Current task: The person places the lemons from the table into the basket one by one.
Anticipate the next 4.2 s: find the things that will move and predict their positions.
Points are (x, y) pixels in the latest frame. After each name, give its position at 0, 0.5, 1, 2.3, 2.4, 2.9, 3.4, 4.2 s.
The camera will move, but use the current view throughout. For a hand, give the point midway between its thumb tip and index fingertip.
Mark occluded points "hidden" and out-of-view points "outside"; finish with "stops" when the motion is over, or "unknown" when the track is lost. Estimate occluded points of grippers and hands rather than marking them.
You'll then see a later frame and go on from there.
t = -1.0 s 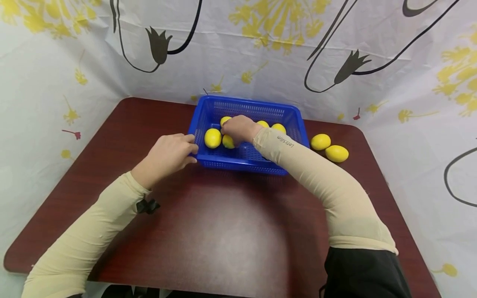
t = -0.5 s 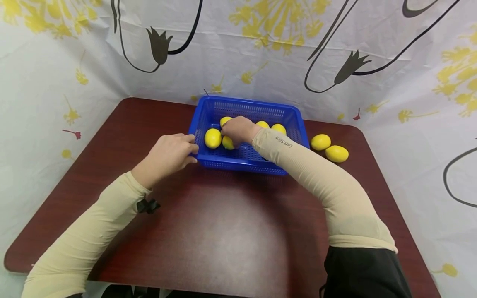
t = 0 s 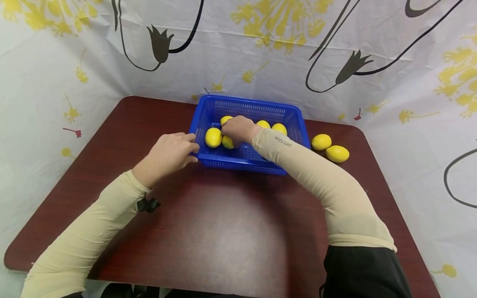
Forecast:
right hand: (236, 140) (235, 139) (238, 139) (251, 130) (254, 128) (264, 125) (275, 125) (290, 122)

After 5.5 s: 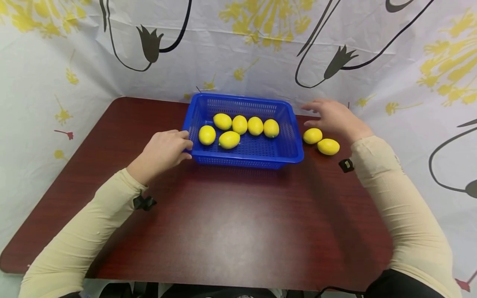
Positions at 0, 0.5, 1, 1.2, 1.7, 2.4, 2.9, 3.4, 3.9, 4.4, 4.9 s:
right hand: (308, 117) (314, 121) (316, 127) (316, 129) (314, 133) (313, 137) (312, 139) (312, 138) (312, 138) (312, 139) (316, 135)

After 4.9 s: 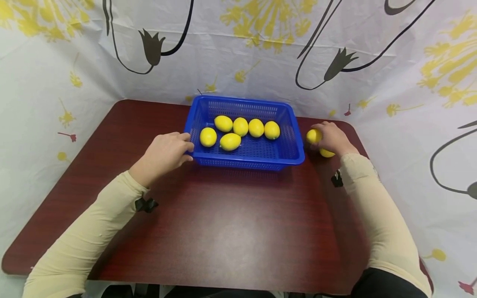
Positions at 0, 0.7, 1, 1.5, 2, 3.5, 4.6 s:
yellow lemon: (315, 137) (318, 123) (318, 119) (316, 116) (314, 116) (293, 118) (272, 119)
right hand: (316, 137) (319, 124) (319, 120) (317, 118) (315, 118) (295, 119) (274, 121)

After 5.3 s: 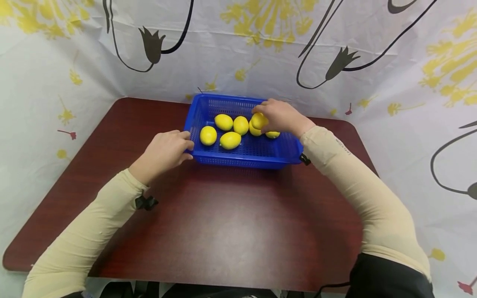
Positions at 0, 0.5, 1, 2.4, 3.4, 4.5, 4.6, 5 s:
yellow lemon: (260, 121) (252, 125) (249, 130) (241, 139) (238, 141) (238, 143) (238, 144) (242, 145)
right hand: (261, 124) (253, 127) (251, 131) (244, 142) stops

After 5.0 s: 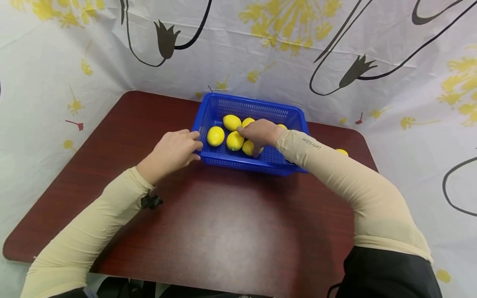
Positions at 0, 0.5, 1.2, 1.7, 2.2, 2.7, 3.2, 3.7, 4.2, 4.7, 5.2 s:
right hand: (251, 145) (260, 144) (265, 132) (284, 130) (297, 129) (319, 131) (336, 139) (341, 146) (342, 153) (340, 156) (337, 160)

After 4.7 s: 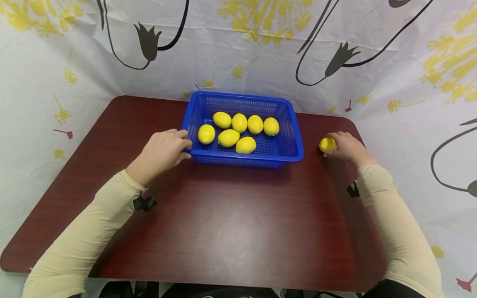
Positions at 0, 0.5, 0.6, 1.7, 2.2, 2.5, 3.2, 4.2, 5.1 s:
yellow lemon: (328, 145) (325, 148) (324, 148) (325, 148) (326, 149) (329, 146) (336, 136) (326, 126) (299, 121)
right hand: (329, 146) (327, 149) (327, 150) (328, 149) (328, 149) (331, 147) (337, 139) (328, 128) (301, 122)

